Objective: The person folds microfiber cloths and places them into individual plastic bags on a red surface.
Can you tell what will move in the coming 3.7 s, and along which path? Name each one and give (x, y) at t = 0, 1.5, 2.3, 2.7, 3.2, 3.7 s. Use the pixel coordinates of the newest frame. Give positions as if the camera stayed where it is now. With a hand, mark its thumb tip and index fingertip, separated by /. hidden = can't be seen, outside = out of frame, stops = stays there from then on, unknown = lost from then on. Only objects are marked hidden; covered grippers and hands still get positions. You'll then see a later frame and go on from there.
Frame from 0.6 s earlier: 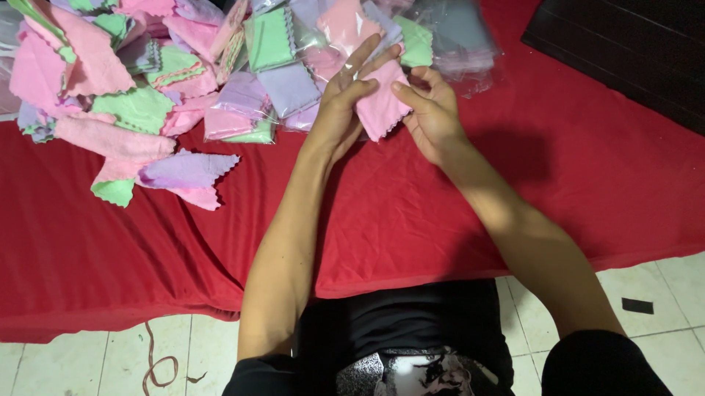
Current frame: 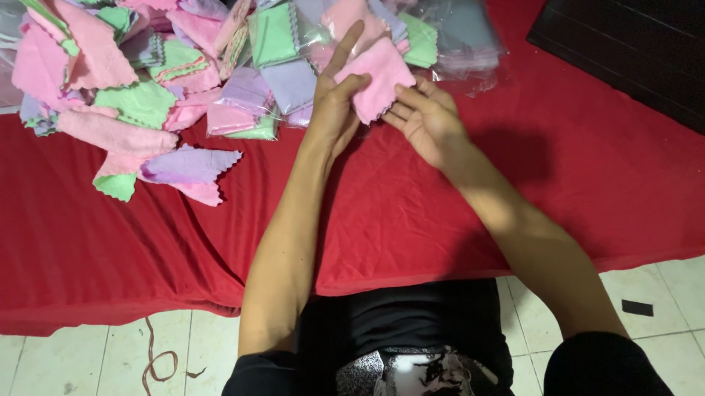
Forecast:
folded pink microfiber cloth: (376, 79) (359, 81) (346, 86) (357, 79) (358, 81) (368, 83)
clear plastic bag: hidden (349, 80) (336, 84) (366, 99) (368, 102) (377, 93)
left hand: (375, 81)/(362, 24) (318, 46)/(376, 33) (304, 48)/(347, 24) (332, 51)/(375, 31) (328, 52)/(369, 32) (361, 58)/(362, 58)
right hand: (395, 90)/(396, 77) (358, 134)/(351, 81) (347, 136)/(340, 89) (354, 130)/(353, 80) (355, 134)/(354, 81) (403, 75)/(373, 76)

